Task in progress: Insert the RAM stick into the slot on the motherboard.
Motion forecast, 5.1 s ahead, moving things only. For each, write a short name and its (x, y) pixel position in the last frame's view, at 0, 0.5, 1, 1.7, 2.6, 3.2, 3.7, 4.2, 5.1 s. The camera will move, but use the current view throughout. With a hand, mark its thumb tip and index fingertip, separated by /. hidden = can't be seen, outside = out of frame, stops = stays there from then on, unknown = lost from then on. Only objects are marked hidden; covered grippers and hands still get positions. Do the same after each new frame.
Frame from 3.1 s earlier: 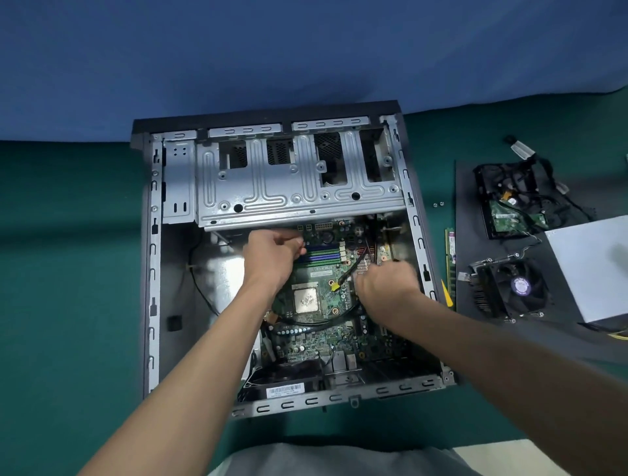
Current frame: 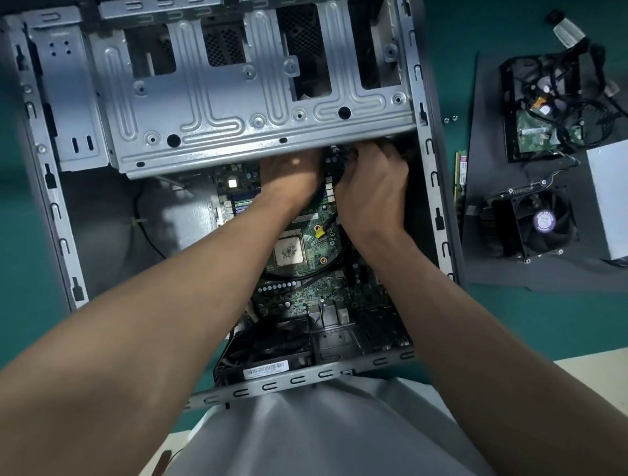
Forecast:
right hand: (360, 166)/(357, 151) (348, 160)/(345, 167) (346, 145)/(351, 134) (350, 145)/(348, 135) (336, 129)/(348, 127) (322, 126)/(344, 123) (342, 134)/(348, 131) (337, 132)/(351, 137) (336, 131)/(351, 134)

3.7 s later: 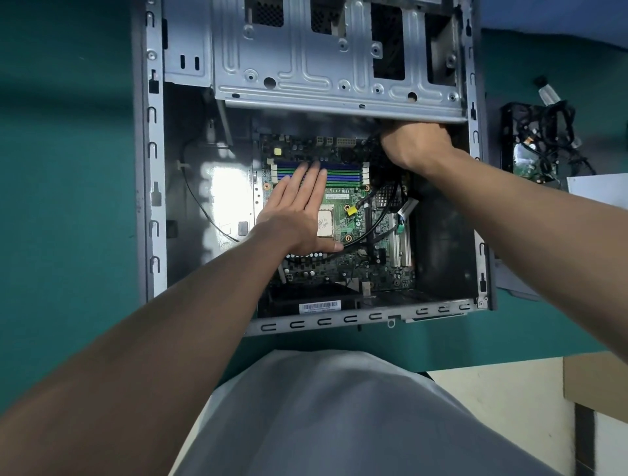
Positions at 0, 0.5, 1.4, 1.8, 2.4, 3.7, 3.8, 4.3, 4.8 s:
small silver screwdriver: hidden hidden hidden hidden hidden (411, 184) (473, 167) (486, 235) (445, 202)
left hand: (345, 244)/(321, 165) (345, 242)/(321, 165) (345, 242)/(321, 165) (345, 241)/(321, 164) (345, 242)/(320, 163) (344, 243)/(319, 168) (352, 236)/(322, 168) (515, 222)/(502, 168) (501, 220)/(492, 174)
right hand: (387, 125)/(386, 127) (384, 122)/(389, 132) (383, 121)/(390, 129) (383, 122)/(389, 130) (380, 126)/(380, 128) (411, 189)/(424, 198) (459, 186)/(479, 196) (472, 238)/(471, 235) (448, 220)/(443, 219)

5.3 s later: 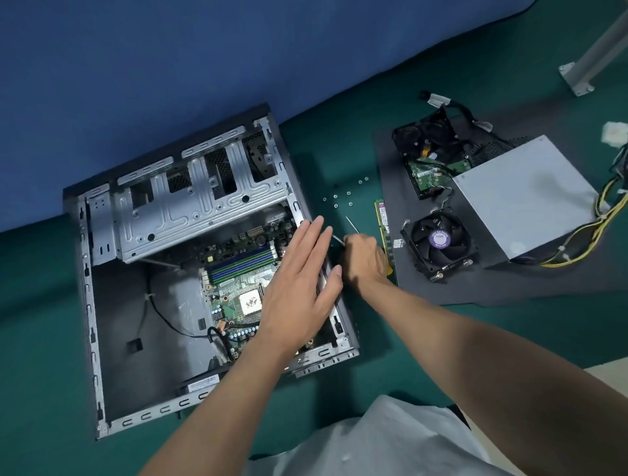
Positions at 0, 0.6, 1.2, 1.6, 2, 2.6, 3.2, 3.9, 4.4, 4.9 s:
small silver screwdriver: (339, 240) (350, 214) (212, 270) (246, 265) (242, 266) (243, 271) (257, 291) (252, 292) (252, 291) (212, 264)
tiny metal screw: hidden (306, 220) (201, 280) (176, 285) (199, 285) hidden hidden hidden hidden hidden
left hand: (336, 262)/(327, 222) (300, 220)/(305, 211) (204, 276)/(205, 269) (179, 285)/(170, 282) (202, 285)/(194, 281) (209, 286)/(203, 286) (201, 292)/(206, 289) (207, 286)/(204, 287) (202, 285)/(207, 287) (206, 286)/(208, 279)
right hand: (356, 250)/(348, 255) (310, 224)/(310, 222) (201, 282)/(178, 275) (239, 281)/(229, 281) (236, 276)/(227, 283) (236, 281)/(238, 293) (250, 291)/(257, 293) (259, 298)/(255, 295) (254, 299)/(256, 296) (211, 263)/(210, 258)

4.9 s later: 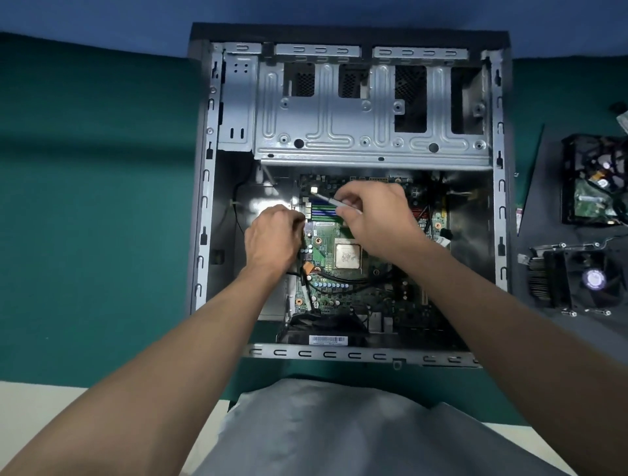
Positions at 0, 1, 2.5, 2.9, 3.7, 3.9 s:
left hand: (301, 220)/(302, 213) (287, 220)/(288, 221) (288, 220)/(296, 213) (290, 229)/(294, 229) (290, 259)/(288, 257) (291, 258)/(287, 257)
right hand: (339, 202)/(333, 196) (299, 209)/(303, 208) (285, 203)/(290, 194) (286, 195)/(296, 195) (296, 199)/(298, 195) (298, 196)/(312, 200)

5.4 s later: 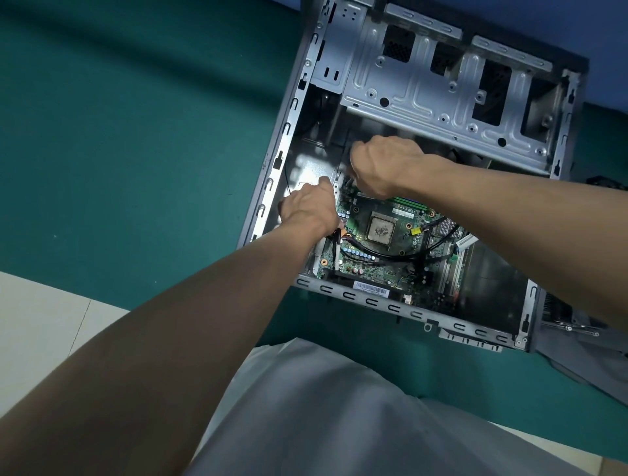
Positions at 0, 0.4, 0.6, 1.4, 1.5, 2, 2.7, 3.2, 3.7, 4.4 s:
small silver screwdriver: hidden hidden hidden hidden hidden hidden hidden (606, 221) (541, 278) (488, 258)
black cable with yellow connector: (436, 222) (436, 222) (436, 222) (436, 222) (436, 222) (436, 222) (436, 222) (436, 222) (452, 217) (411, 191)
left hand: (327, 212)/(324, 187) (328, 215)/(325, 199) (329, 214)/(326, 196) (329, 214)/(327, 199) (329, 213)/(327, 199) (329, 212)/(324, 197) (326, 216)/(322, 191) (430, 220)/(405, 197) (430, 233)/(428, 225) (387, 190)/(376, 188)
right hand: (360, 160)/(366, 165) (350, 153)/(365, 161) (367, 158)/(369, 161) (356, 157)/(360, 164) (356, 157)/(361, 164) (338, 172)/(350, 170) (357, 172)/(363, 180) (585, 229)/(587, 234) (515, 279)/(523, 290) (496, 272)/(488, 269)

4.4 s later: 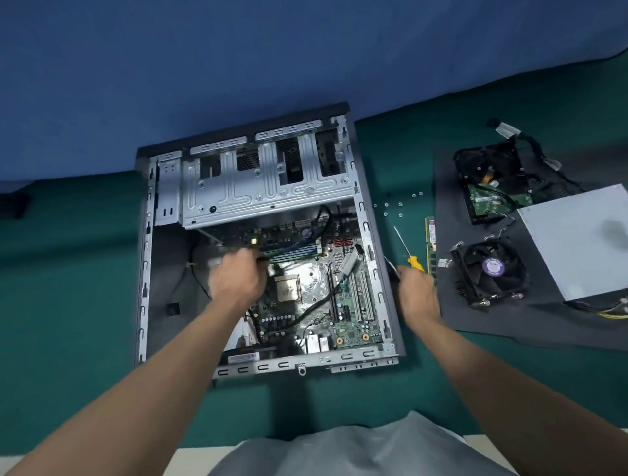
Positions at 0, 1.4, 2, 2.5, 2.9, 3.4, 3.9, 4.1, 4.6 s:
small silver screwdriver: (392, 267) (296, 250) (320, 271) (332, 268) (342, 266) (343, 258) (330, 249) (328, 239) hidden
black cable with yellow connector: (289, 248) (265, 281) hidden hidden hidden hidden hidden hidden hidden
left hand: (263, 260)/(260, 260) (247, 259)/(245, 258) (280, 250)/(278, 246) (322, 249)/(321, 246) (319, 256)/(325, 246) (310, 262)/(320, 248) stops
right hand: (407, 276)/(397, 277) (290, 257)/(288, 243) (326, 283)/(329, 297) (331, 270)/(353, 258) (328, 271)/(350, 258) (335, 256)/(351, 252) (329, 266)/(333, 252) (331, 258)/(331, 237) (330, 255)/(331, 239)

